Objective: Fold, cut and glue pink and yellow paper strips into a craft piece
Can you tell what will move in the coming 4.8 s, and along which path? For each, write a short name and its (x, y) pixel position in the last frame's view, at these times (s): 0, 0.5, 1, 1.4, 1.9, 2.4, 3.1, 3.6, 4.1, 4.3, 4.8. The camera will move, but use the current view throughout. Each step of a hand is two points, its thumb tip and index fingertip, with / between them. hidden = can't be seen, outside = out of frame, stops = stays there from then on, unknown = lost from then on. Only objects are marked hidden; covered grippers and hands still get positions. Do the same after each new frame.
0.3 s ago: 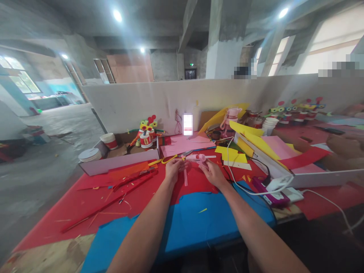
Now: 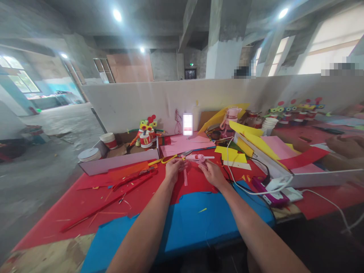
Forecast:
pink hot glue gun: (199, 158) (198, 159) (199, 158) (203, 157) (211, 156) (208, 156) (213, 157) stops
left hand: (184, 159)/(182, 160) (184, 159)/(182, 161) (184, 159)/(183, 160) (184, 160)/(182, 160) (182, 158)/(181, 159) (185, 159)/(183, 160) (189, 160)/(187, 162) (191, 161)/(188, 164) (193, 161)/(191, 159) (192, 161)/(191, 159) (190, 162)/(195, 161)
right hand: (200, 165)/(197, 159) (200, 166)/(198, 162) (200, 165)/(197, 159) (202, 163)/(201, 164) (207, 159)/(206, 163) (205, 155)/(207, 154) (190, 162)/(190, 158) (191, 161)/(191, 159) stops

